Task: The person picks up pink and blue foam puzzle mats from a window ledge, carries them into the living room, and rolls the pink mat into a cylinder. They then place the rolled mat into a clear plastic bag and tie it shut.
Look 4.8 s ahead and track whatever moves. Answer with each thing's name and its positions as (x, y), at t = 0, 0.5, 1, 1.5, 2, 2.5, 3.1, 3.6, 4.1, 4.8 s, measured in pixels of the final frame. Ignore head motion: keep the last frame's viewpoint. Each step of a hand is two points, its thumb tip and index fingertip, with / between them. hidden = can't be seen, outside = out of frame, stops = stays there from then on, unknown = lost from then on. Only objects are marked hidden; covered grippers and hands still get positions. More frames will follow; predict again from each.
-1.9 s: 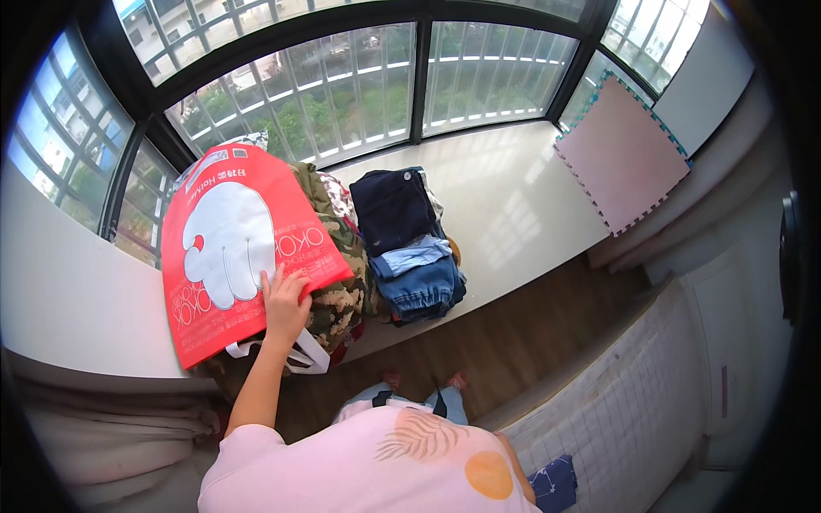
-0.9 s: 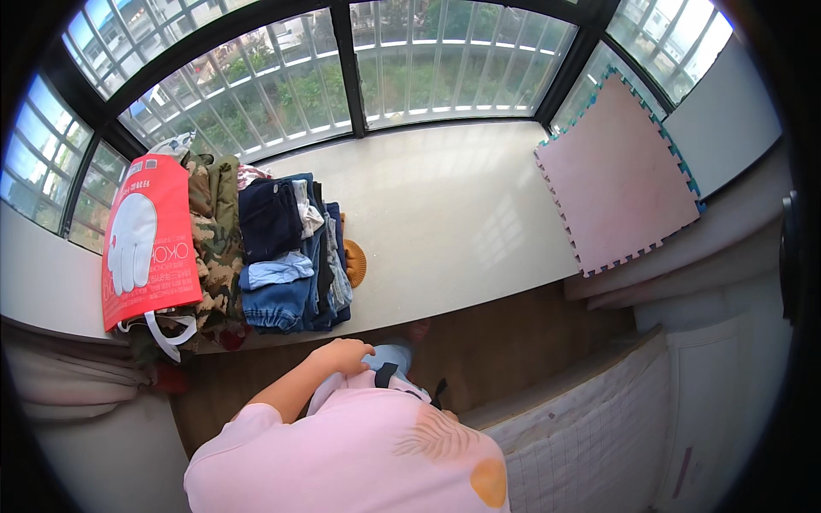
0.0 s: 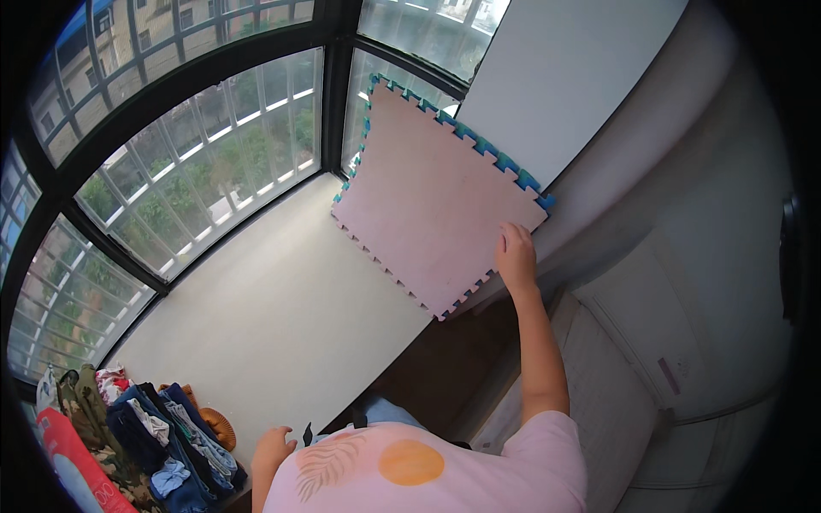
pink foam puzzle mat: (430, 205) (420, 207) (419, 211) (421, 206) (400, 217) (360, 266) (304, 321) (288, 332) (287, 337) (281, 338)
left hand: (295, 442)/(289, 430) (336, 435)/(326, 427) (335, 432)/(326, 424) (328, 436)/(320, 428) (322, 365)/(316, 366) (303, 377)/(297, 368) (312, 388)/(307, 379) (318, 385)/(314, 376) (256, 411)/(247, 402) (284, 390)/(285, 394)
right hand: (502, 236)/(503, 227) (498, 182)/(501, 168) (489, 193)/(488, 185) (486, 180)/(479, 167) (504, 158)/(494, 148) (453, 233)/(446, 222) (347, 343)/(343, 334) (318, 361)/(318, 358) (340, 338)/(340, 334) (336, 359)/(328, 344)

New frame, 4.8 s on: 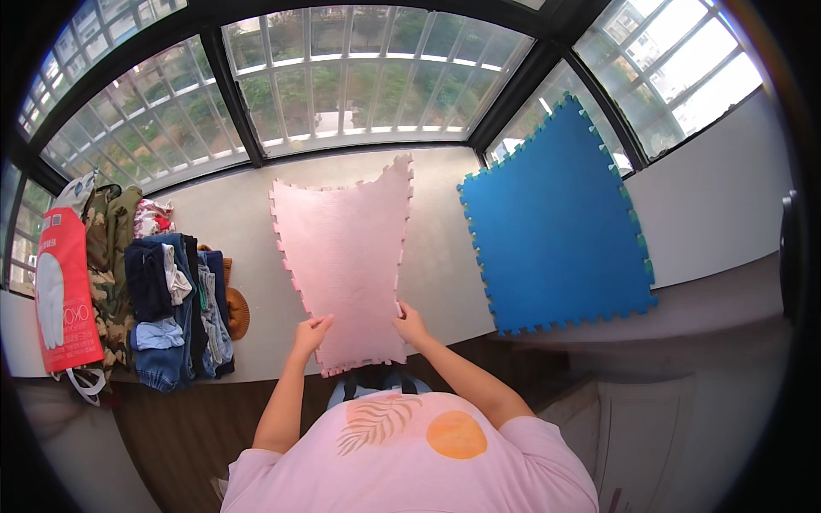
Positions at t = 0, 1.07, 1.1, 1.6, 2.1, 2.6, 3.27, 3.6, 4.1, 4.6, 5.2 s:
pink foam puzzle mat: (346, 267) (337, 277) (337, 278) (337, 278) (331, 278) (323, 281) (310, 294) (293, 301) (291, 302) (299, 413) outside
stacked blue and green foam puzzle mats: (557, 228) (552, 223) (551, 223) (549, 223) (538, 226) (487, 243) (438, 265) (453, 245) (434, 234) (526, 218) (346, 353)
left hand: (332, 318)/(328, 321) (325, 325)/(322, 323) (324, 325)/(322, 323) (324, 327)/(321, 324) (319, 328)/(318, 325) (310, 328)/(311, 330) (295, 343)/(289, 347) (282, 362)/(277, 367) (272, 366)/(264, 370) (275, 471)/(263, 472) outside
right hand: (395, 318)/(395, 301) (624, 229)/(633, 220) (625, 230)/(634, 222) (609, 222)/(624, 218) (588, 231)/(593, 221) (526, 295)/(526, 271) (492, 344)/(487, 320) (539, 328)/(534, 306) (548, 311)/(544, 293) (626, 261)/(623, 239) (520, 367)/(470, 363)

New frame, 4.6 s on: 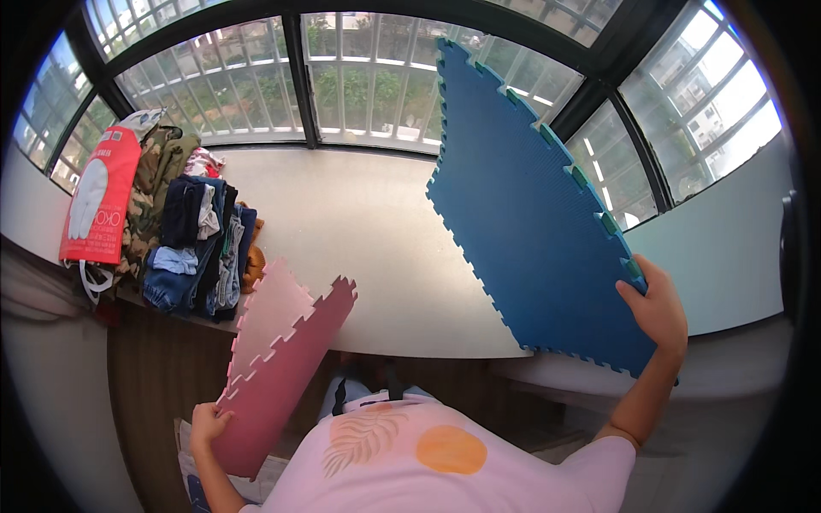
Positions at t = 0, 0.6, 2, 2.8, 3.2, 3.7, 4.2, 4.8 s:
pink foam puzzle mat: (276, 372) (266, 487) (164, 473) (144, 481) (150, 494) outside outside outside
stacked blue and green foam puzzle mats: (532, 231) (297, 338) (69, 378) (72, 438) (92, 471) (106, 504) outside hidden
left hand: (232, 417)/(220, 414) outside (184, 508)/outside (156, 496)/(163, 501) (155, 500)/(162, 502) outside outside outside
right hand: (621, 279)/(621, 257) (465, 331)/(413, 307) (61, 352)/(59, 351) (58, 417)/(60, 419) (74, 455)/(76, 457) (92, 493)/(93, 494) unknown

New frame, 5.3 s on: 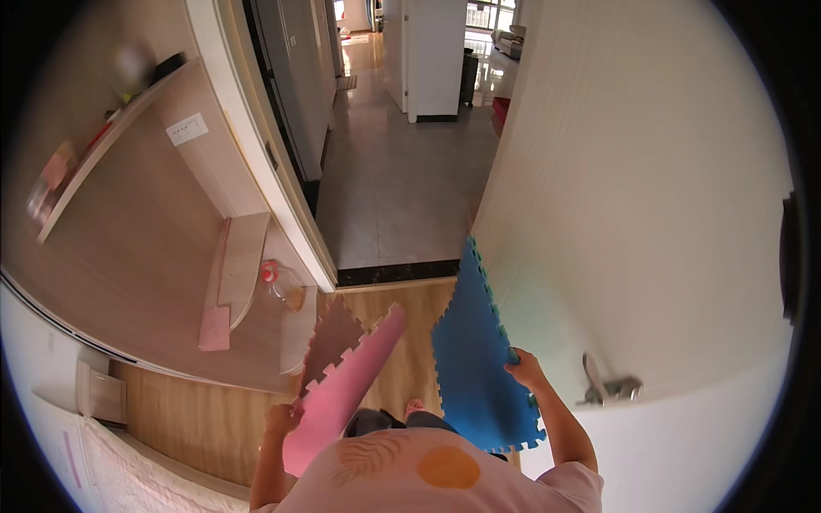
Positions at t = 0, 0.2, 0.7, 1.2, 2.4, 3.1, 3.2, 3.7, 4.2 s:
pink foam puzzle mat: (336, 385) (344, 326) (375, 208) (366, 163) (436, 114) (491, 103) (501, 103) (537, 106) (563, 115)
stacked blue and green foam puzzle mats: (480, 359) (470, 288) (473, 207) (457, 164) (492, 126) (532, 133) (538, 134) (573, 144) (600, 149)
left hand: (301, 411)/(292, 411) (310, 352)/(301, 355) (347, 217)/(339, 223) (342, 173)/(335, 177) (414, 107)/(408, 108) (477, 96)/(473, 95) (487, 95)/(483, 94) (522, 96)/(520, 96) (552, 106)/(549, 106)
right hand: (505, 366)/(507, 352) (500, 297)/(501, 285) (497, 213)/(499, 208) (474, 167)/(479, 167) (495, 129)/(500, 133) (527, 131)/(531, 137) (533, 132)/(537, 139) (570, 142)/(573, 149) (595, 146)/(596, 150)

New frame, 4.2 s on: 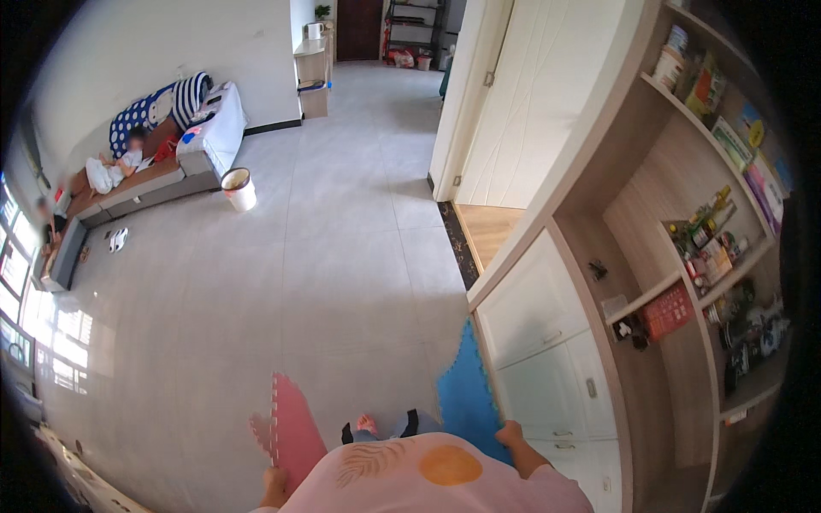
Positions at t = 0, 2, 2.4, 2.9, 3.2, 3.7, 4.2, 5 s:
pink foam puzzle mat: (293, 430) (301, 160) (294, 148) (278, 138) (275, 136) (268, 129) (283, 112) (289, 122)
stacked blue and green foam puzzle mats: (468, 398) (383, 145) (356, 120) (323, 111) (306, 105) (286, 102) (278, 112) (266, 118)
left hand: (282, 470)/(277, 473) (299, 170)/(296, 177) (292, 151)/(289, 158) (280, 141)/(279, 145) (283, 136)/(283, 138) (276, 124)/(278, 127) (298, 102)/(300, 105) (307, 103)/(309, 102)
right hand: (497, 432)/(501, 427) (396, 133)/(398, 134) (373, 105)/(374, 105) (337, 94)/(336, 95) (317, 89)/(316, 90) (297, 86)/(295, 87) (284, 96)/(282, 97) (274, 102)/(273, 102)

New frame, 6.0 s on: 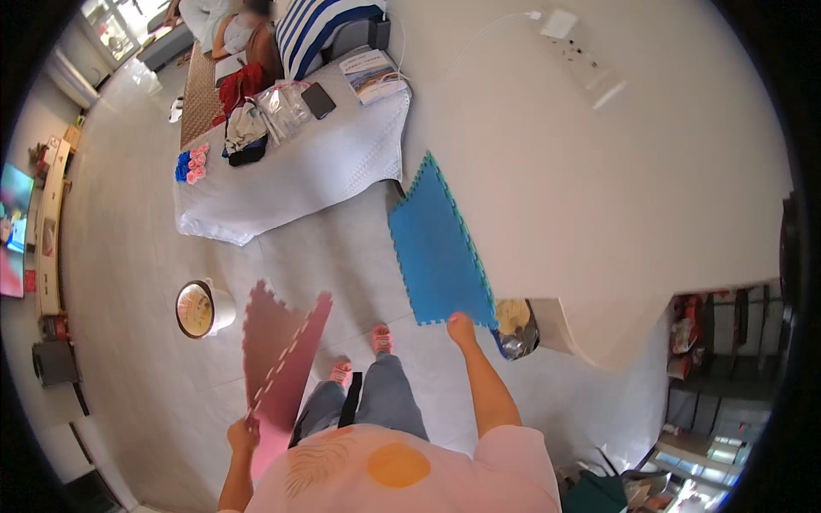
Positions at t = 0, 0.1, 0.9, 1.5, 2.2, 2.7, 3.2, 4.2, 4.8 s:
pink foam puzzle mat: (280, 372) (277, 369) (467, 449) (515, 488) (627, 467) (673, 445) (700, 410) (717, 392) (720, 380)
left hand: (252, 429)/(247, 428) (250, 419)/(247, 414) (357, 458)/(365, 451) (482, 501)/(487, 494) (617, 464)/(625, 454) (667, 443)/(668, 416) (693, 420)/(691, 402) (714, 395)/(713, 386) (717, 375)/(717, 370)
right hand: (454, 314)/(456, 309) (443, 335)/(443, 332) (397, 492)/(410, 470) (504, 486)/(494, 483) (606, 470)/(603, 469) (654, 477)/(651, 478) (682, 449)/(682, 447) (709, 416)/(707, 416) (720, 402)/(720, 399)

